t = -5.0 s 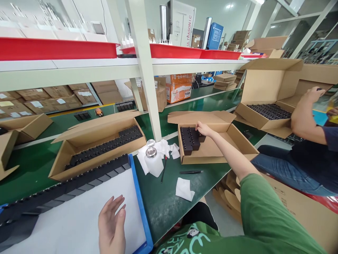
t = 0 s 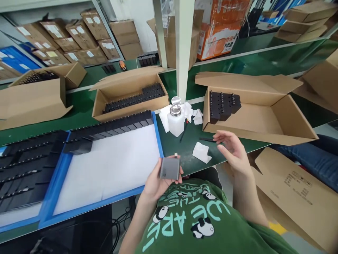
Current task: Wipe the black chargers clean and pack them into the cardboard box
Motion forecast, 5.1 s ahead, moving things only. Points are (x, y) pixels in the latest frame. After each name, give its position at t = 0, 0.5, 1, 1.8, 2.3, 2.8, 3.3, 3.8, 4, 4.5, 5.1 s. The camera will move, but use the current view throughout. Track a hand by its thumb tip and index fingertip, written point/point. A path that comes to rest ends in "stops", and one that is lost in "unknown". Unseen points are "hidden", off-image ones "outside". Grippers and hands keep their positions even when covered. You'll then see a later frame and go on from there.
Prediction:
dark grey charger: (170, 168) (164, 157) (165, 155) (166, 154) (171, 158) (146, 172) (128, 182) (135, 177) (141, 174) (146, 176) (150, 177)
small white wiping cloth: (201, 152) (201, 151) (209, 151) (227, 156) (234, 157) (191, 118) (174, 111) (177, 120) (149, 171) (152, 174) (159, 175)
left hand: (163, 156)/(180, 159) (156, 149)/(169, 148) (155, 148)/(165, 146) (158, 146)/(165, 144) (156, 150)/(172, 147) (133, 161)/(155, 154) (110, 172)/(142, 157) (118, 169)/(145, 154) (126, 168)/(148, 152) (128, 172)/(150, 154) (134, 172)/(155, 155)
right hand: (214, 149)/(210, 134) (200, 155)/(206, 150) (209, 154)/(216, 158) (226, 156)/(234, 163) (229, 163)/(240, 154) (193, 124)/(188, 120) (177, 112)/(172, 113) (180, 123)/(164, 121) (161, 176)/(141, 173) (161, 182)/(146, 179) (164, 182)/(152, 183)

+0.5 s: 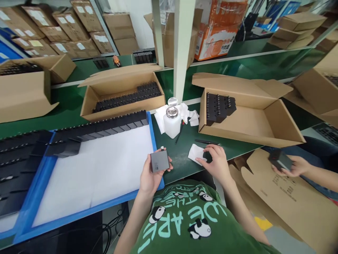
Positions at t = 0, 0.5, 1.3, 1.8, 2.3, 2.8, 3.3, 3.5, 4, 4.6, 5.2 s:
dark grey charger: (160, 161) (160, 159) (161, 157) (167, 164) (139, 181) (118, 194) (127, 187) (134, 184) (139, 185) (144, 186) (142, 194)
small white wiping cloth: (196, 154) (205, 154) (222, 160) (231, 162) (188, 121) (171, 113) (174, 124) (143, 179) (146, 182) (153, 184) (158, 188)
left hand: (151, 153)/(164, 151) (150, 152)/(160, 149) (153, 150)/(160, 147) (151, 155)/(167, 151) (125, 168)/(150, 159) (97, 183)/(135, 164) (107, 178)/(139, 161) (116, 176)/(142, 158) (119, 181)/(144, 160) (126, 182)/(150, 161) (123, 192)/(146, 167)
right hand: (196, 158)/(202, 152) (205, 157)/(212, 161) (222, 161)/(229, 167) (226, 169)/(237, 161) (190, 128)/(185, 124) (174, 114)/(168, 115) (177, 127)/(161, 126) (156, 187)/(133, 184) (155, 192)/(139, 190) (159, 192)/(146, 194) (162, 195)/(150, 194)

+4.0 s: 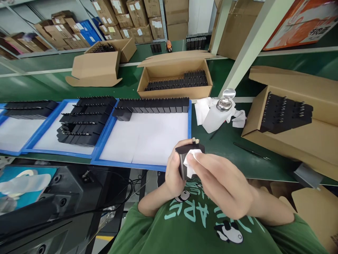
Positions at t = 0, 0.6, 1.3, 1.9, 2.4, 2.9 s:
dark grey charger: (188, 161) (194, 164) (195, 169) (197, 166) (198, 170) (202, 160)
small white wiping cloth: (193, 162) (199, 165) (203, 171) (200, 174) (214, 165) (211, 166)
left hand: (171, 151)/(191, 142) (178, 154)/(197, 145) (178, 161)/(195, 148) (183, 159)/(200, 150) (180, 157)/(199, 147) (188, 151)/(201, 138)
right hand: (204, 173)/(193, 165) (207, 175)/(197, 171) (211, 179)/(200, 173) (216, 183)/(202, 178) (221, 173)/(211, 164) (225, 169)/(212, 160)

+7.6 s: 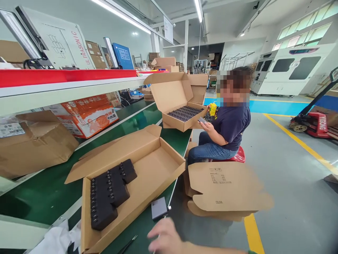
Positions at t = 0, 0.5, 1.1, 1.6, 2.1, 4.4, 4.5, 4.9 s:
dark grey charger: (159, 208) (161, 206) (164, 215) (162, 250) outside hidden hidden outside
dark grey charger: hidden (186, 153) (186, 153) (186, 153) hidden (177, 229) (168, 241) outside

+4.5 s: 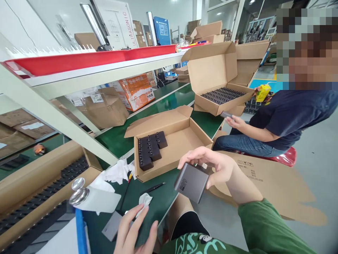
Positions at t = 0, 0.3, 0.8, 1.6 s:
dark grey charger: (192, 183) (173, 193) (153, 194) (114, 232)
left hand: (154, 217)/(151, 205) (178, 211)/(160, 178) (129, 200)/(158, 190) (116, 238)/(105, 223)
right hand: (209, 190)/(188, 159) (174, 209)/(160, 172) (167, 199)/(155, 178) (182, 195)/(174, 187)

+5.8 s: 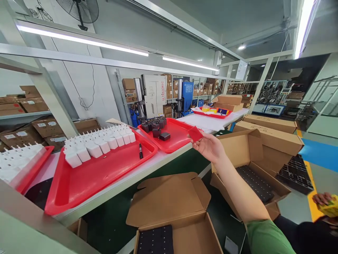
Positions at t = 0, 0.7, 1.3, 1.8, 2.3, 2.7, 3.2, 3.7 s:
flat red square pad: (195, 134) (260, 191) outside outside outside outside outside outside
right hand: (200, 133)/(192, 133) (276, 196)/(249, 180) outside outside outside outside outside outside

